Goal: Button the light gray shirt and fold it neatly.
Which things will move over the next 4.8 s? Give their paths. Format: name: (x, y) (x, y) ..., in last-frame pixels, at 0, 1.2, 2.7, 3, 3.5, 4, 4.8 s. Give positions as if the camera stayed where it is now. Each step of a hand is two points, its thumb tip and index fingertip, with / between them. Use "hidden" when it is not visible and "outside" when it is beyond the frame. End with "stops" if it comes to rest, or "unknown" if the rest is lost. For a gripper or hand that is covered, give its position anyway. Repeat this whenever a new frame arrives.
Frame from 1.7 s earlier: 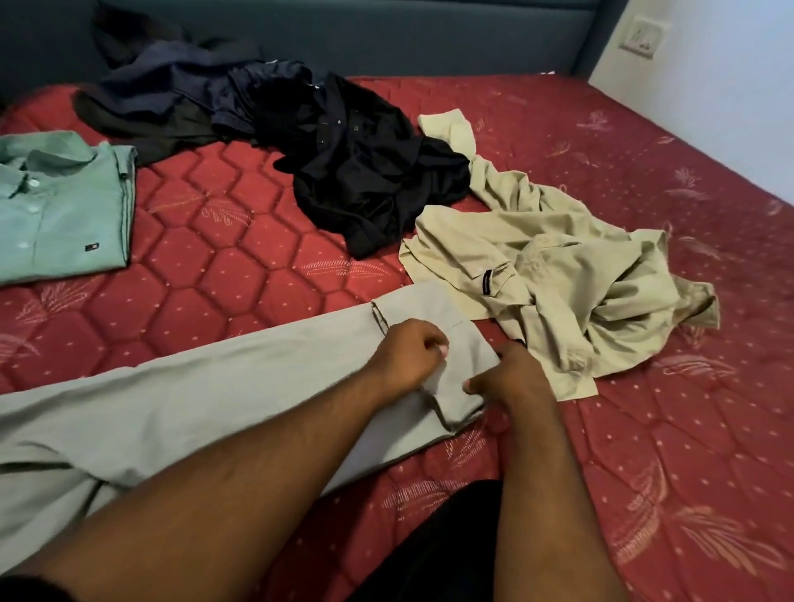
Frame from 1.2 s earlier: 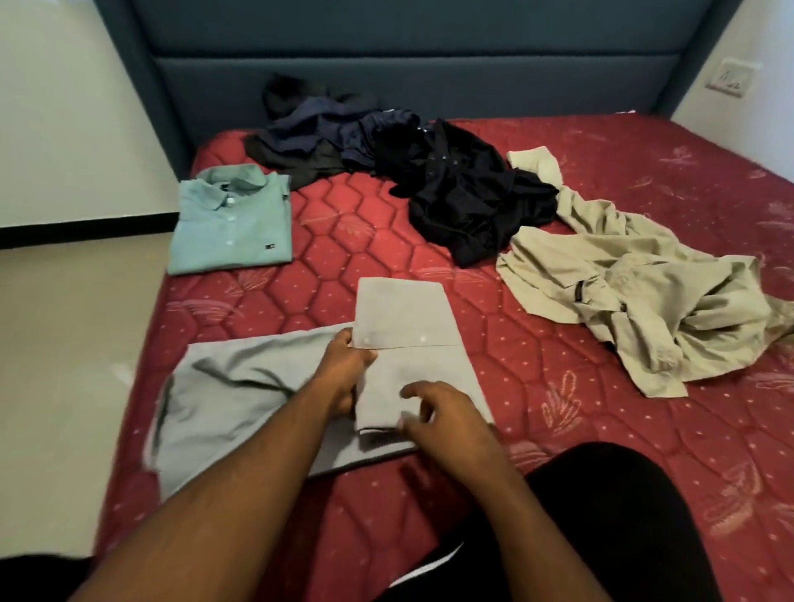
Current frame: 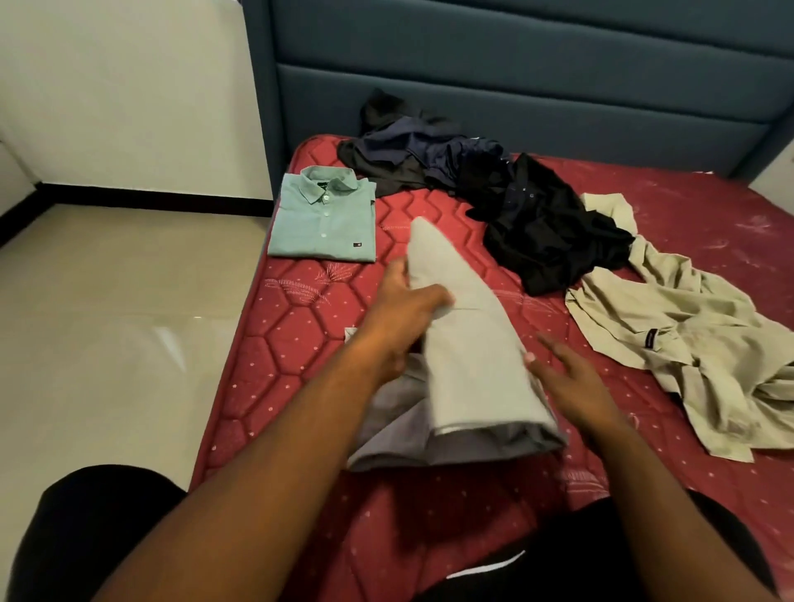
light gray shirt: (465, 366) (417, 400) (430, 371) (443, 362) (520, 226) (478, 390) (472, 404)
left hand: (449, 301)/(435, 269) (406, 361)/(402, 333) (341, 360)/(340, 363) (331, 379)/(333, 377) (370, 215)/(392, 253) (431, 354)/(418, 336) (462, 327)/(438, 314)
right hand: (524, 358)/(531, 334) (416, 363)/(423, 335) (508, 358)/(502, 337) (525, 330)/(514, 305) (520, 154)/(509, 140) (447, 469)/(449, 455) (496, 349)/(514, 319)

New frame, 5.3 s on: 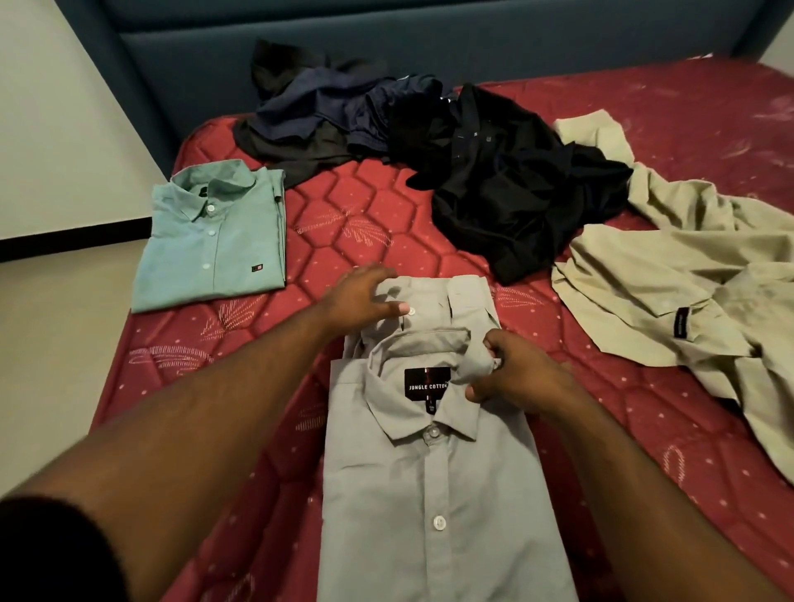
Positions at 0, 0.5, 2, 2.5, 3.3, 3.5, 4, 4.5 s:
light gray shirt: (437, 465) (441, 466) outside (446, 490) (424, 513) (426, 503) (422, 506) (443, 496)
left hand: (406, 308)/(396, 275) (422, 324)/(424, 304) outside/(413, 502) (380, 397)/(360, 347) outside/(353, 589) outside/(345, 601) (342, 520)/(312, 452) (360, 380)/(338, 365)
right hand: (461, 397)/(477, 363) (503, 420)/(495, 402) outside (496, 401)/(511, 350) (347, 420)/(316, 360) (347, 384)/(348, 367) (415, 425)/(443, 376) (495, 374)/(513, 347)

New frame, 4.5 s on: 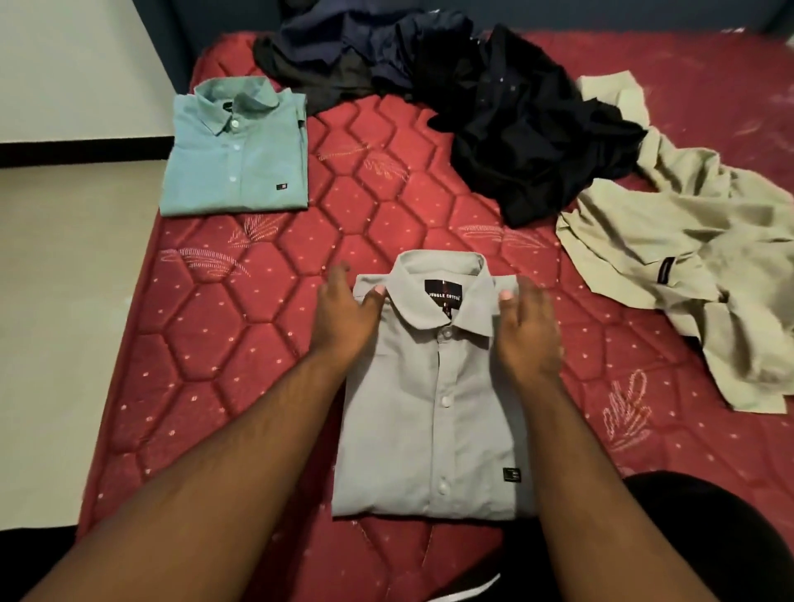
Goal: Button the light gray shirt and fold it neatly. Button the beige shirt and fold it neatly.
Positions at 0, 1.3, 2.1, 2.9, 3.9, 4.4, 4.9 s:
light gray shirt: (440, 397) (235, 133) (242, 158) (239, 146) stops
beige shirt: (701, 254) (701, 254) (701, 254) (701, 254) (680, 296) (484, 343) (501, 291)
left hand: (379, 290)/(359, 278) (159, 74)/(156, 57) (193, 151)/(159, 118) (317, 180)/(313, 139) (510, 309)/(513, 305) (289, 447)/(282, 411) (497, 420)/(537, 353)
right hand: (500, 294)/(517, 275) (271, 83)/(263, 72) (282, 152)/(301, 127) (333, 200)/(344, 175) (568, 357)/(561, 338) (340, 496)/(325, 477) (515, 433)/(504, 433)

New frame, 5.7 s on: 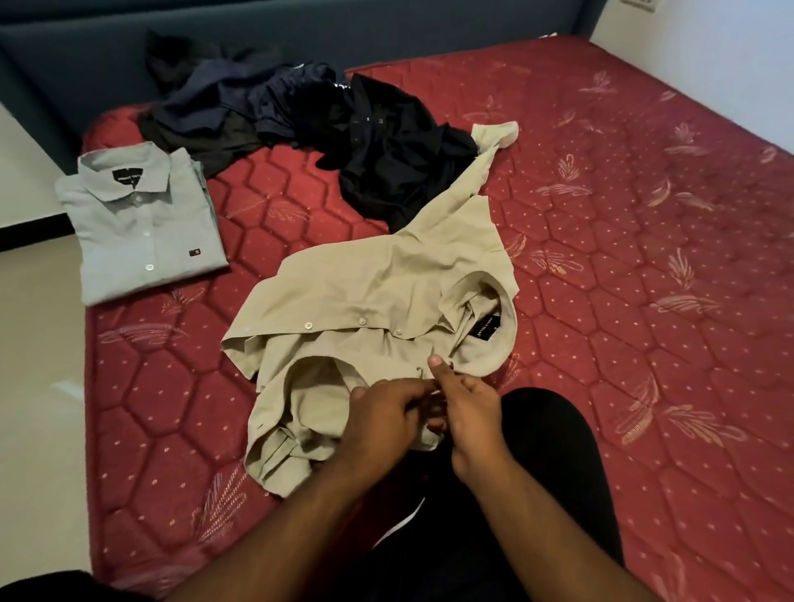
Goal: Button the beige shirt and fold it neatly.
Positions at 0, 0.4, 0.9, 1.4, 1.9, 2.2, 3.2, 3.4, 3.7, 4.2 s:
beige shirt: (372, 317) (405, 313) (401, 241) (360, 245) (327, 345) (332, 341) (330, 333) (333, 331) stops
left hand: (421, 402)/(449, 371) (446, 298)/(484, 299) outside (318, 394)/(298, 413) (335, 476)/(337, 479) (335, 462)/(339, 472) (345, 433)/(350, 446) (348, 440)/(355, 450) (358, 446)/(355, 445) (348, 439)/(351, 446)
right hand: (435, 358)/(433, 386) (477, 351)/(492, 360) (533, 80)/(544, 71) (368, 302)/(369, 305) (353, 465)/(347, 475) (346, 470)/(336, 475) (357, 449)/(353, 452) (372, 438)/(361, 445) (363, 449)/(360, 451) (353, 447)/(348, 450)

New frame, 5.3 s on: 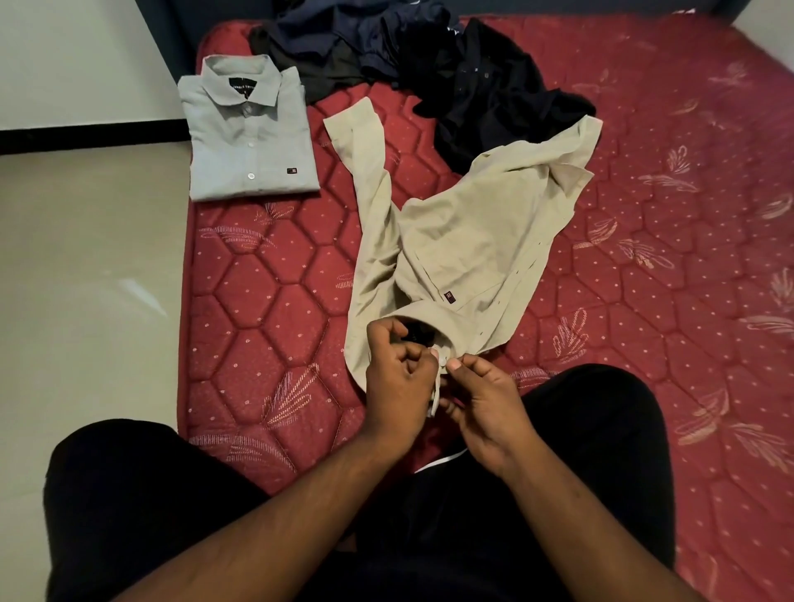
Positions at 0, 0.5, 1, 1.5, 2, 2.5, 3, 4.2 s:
beige shirt: (457, 246) (456, 249) (457, 251) (460, 248) (472, 245) (462, 247) (460, 245) (386, 164)
left hand: (430, 349)/(409, 331) (429, 356)/(423, 346) (424, 367)/(400, 350) (452, 342)/(437, 361) (476, 346)/(478, 351) (434, 331)/(433, 331) (442, 328)/(435, 328) (210, 56)/(215, 32)
right hand: (445, 362)/(440, 364) (439, 366)/(431, 374) (438, 381)/(437, 371) (456, 366)/(453, 362) (492, 349)/(486, 333) (459, 335)/(447, 322) (445, 335)/(441, 339) (516, 150)/(513, 149)

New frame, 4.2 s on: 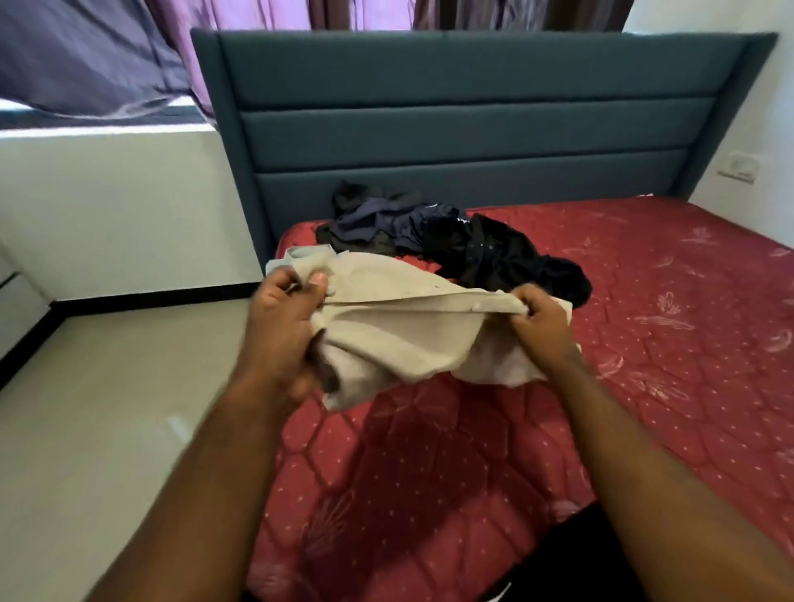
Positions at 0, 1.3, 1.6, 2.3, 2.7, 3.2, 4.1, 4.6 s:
beige shirt: (416, 323) (440, 449) (443, 432) (461, 434) stops
left hand: (326, 277)/(330, 268) (341, 462)/(343, 467) (378, 443)/(378, 456) (402, 463)/(403, 454) (392, 473)/(398, 463) (384, 474)/(389, 459) (371, 468)/(374, 462) (377, 478)/(381, 467)
right hand: (504, 310)/(503, 308) (367, 501)/(361, 499) (402, 465)/(398, 457) (419, 462)/(413, 457) (403, 471)/(399, 466) (391, 475)/(383, 444) (386, 468)/(400, 470) (394, 459)/(410, 466)

